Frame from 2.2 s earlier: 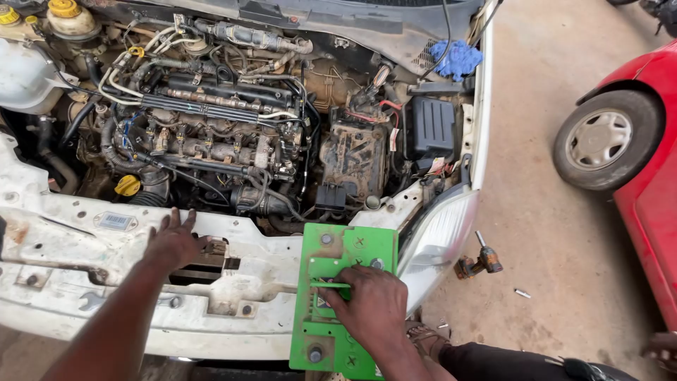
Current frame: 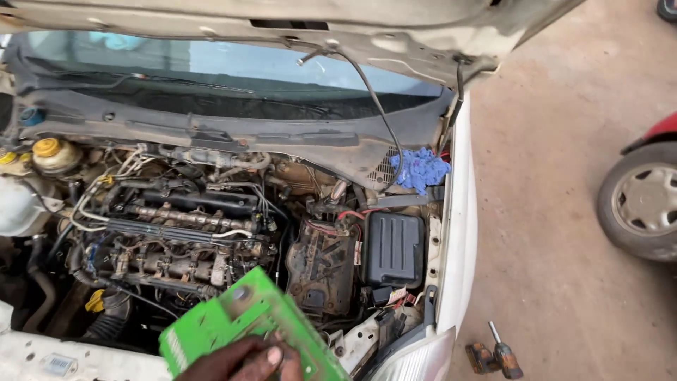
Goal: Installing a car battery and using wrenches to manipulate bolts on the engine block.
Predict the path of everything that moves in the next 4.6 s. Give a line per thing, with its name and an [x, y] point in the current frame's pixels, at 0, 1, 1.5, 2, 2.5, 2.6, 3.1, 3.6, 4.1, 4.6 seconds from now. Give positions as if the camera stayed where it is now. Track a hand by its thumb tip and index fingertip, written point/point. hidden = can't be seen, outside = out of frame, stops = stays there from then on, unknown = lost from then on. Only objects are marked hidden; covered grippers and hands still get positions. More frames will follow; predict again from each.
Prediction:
green car battery: [254, 341] [312, 257] [309, 268] [298, 264] [294, 269] [296, 260] [296, 260] [301, 269] [306, 278] [306, 273]
left hand: [279, 339]/[278, 348] [336, 245]/[326, 253] [290, 291]/[285, 274] unknown
right hand: [289, 332]/[275, 328] [339, 246]/[314, 234] [334, 248]/[335, 247] [343, 214]/[345, 216] [346, 222]/[351, 220] [342, 221]/[348, 209] [339, 216]/[335, 213] [278, 270]/[277, 266] [340, 227]/[342, 220] [335, 222]/[341, 212]

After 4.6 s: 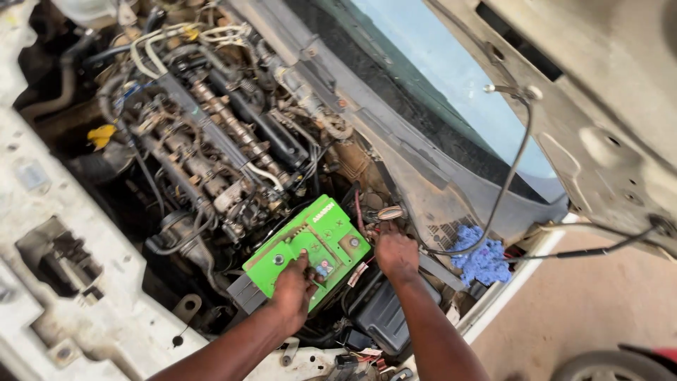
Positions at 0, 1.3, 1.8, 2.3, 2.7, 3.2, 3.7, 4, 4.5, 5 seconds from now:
green car battery: [307, 254] [312, 253] [304, 243] [301, 247] [306, 243] [312, 242] [316, 236] stops
red battery cable with clamp: [372, 233] [381, 241] [381, 241] [364, 241] [363, 228] [361, 228] [360, 232] [357, 235] [352, 234] [357, 230]
left hand: [302, 250]/[308, 264] [249, 290]/[256, 241] [263, 277]/[263, 236] [249, 269]/[249, 230] [325, 272]/[337, 237] [334, 226]/[346, 205] [351, 179]/[342, 164] [359, 169]/[354, 157] [349, 208]/[357, 198] [351, 210]/[355, 207]
right hand: [371, 231]/[383, 224] [304, 243]/[315, 269] [290, 231]/[310, 247] [371, 238]/[378, 230] [368, 234]/[376, 210] [371, 221]/[378, 210] [362, 229]/[375, 213] [361, 233]/[369, 222] [360, 231]/[374, 220] [381, 220]/[380, 218]

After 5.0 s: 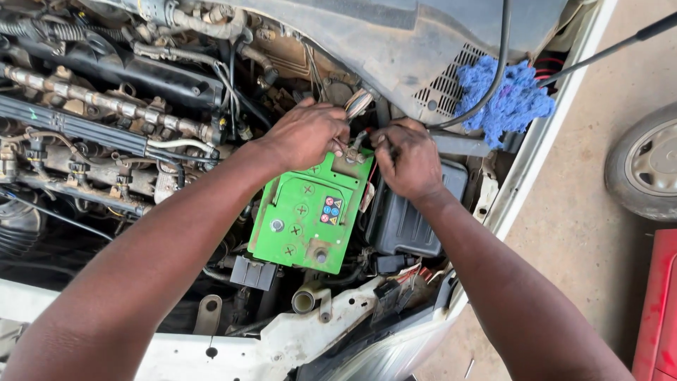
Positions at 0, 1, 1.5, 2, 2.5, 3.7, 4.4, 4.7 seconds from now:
red battery cable with clamp: [352, 153] [351, 167] [353, 161] [353, 160] [348, 162] [352, 169] stops
left hand: [335, 153]/[338, 146] [331, 164]/[336, 155] [334, 155]/[338, 150] [335, 157]/[340, 145] [298, 265]/[284, 221] [242, 331]/[233, 324] [249, 327]/[236, 311] [220, 314]/[217, 300]
right hand: [379, 145]/[376, 142] [355, 181]/[371, 164] [360, 174]/[369, 164] [361, 174]/[370, 165] [372, 156]/[376, 148] [382, 152]/[385, 145] unknown

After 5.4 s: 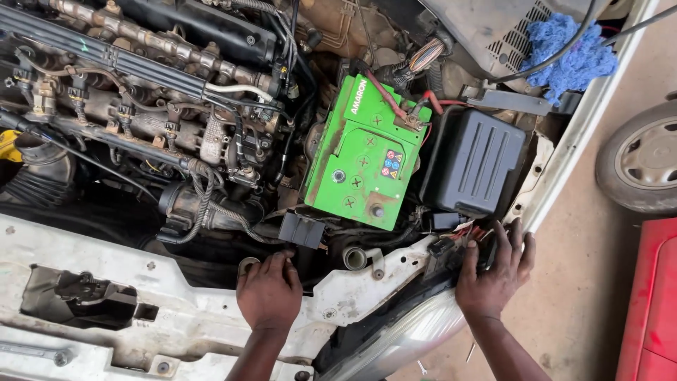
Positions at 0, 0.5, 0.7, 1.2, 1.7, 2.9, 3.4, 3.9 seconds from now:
black battery cable with clamp: hidden [402, 227] [400, 222] [399, 218] [372, 220] [383, 208] [374, 208] [372, 207]
left hand: [285, 262]/[285, 256] [397, 249]/[389, 230] [415, 241]/[394, 223] [397, 241]/[388, 234] [377, 244]/[372, 237] [379, 212]/[371, 197] [363, 205]/[360, 201] [361, 206]/[358, 200]

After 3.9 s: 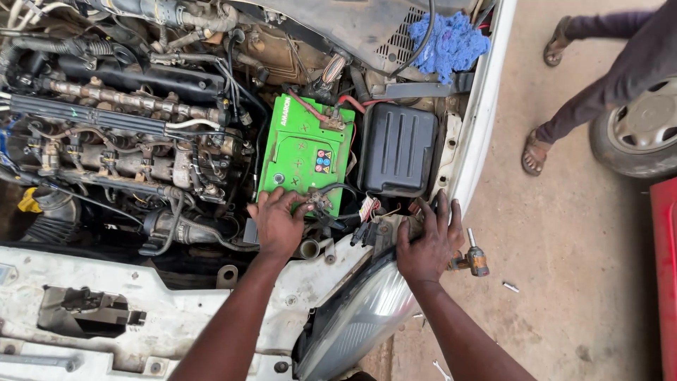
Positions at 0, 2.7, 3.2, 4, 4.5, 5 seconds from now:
black battery cable with clamp: [317, 202] hidden hidden [325, 226] stops
socket wrench with dark handle: hidden outside outside [451, 307] [364, 230] [363, 227]
right hand: [406, 219]/[420, 196] outside unknown

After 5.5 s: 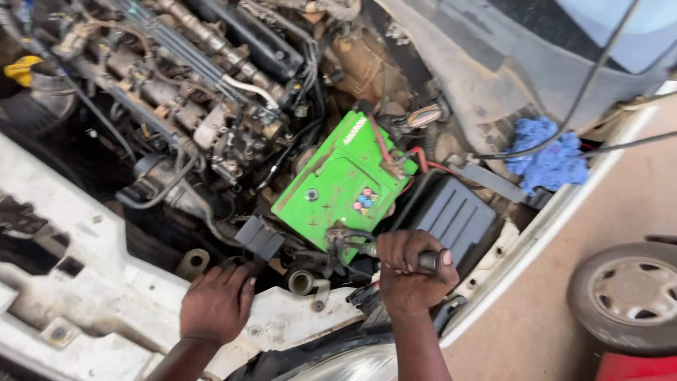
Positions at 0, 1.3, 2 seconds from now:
socket wrench with dark handle: [404, 255] [477, 158] [462, 98]
left hand: [251, 280]/[248, 268] [249, 273]/[252, 250] [251, 273]/[254, 249]
right hand: [455, 252]/[419, 266] [548, 167]/[494, 173] [509, 64]/[465, 108]

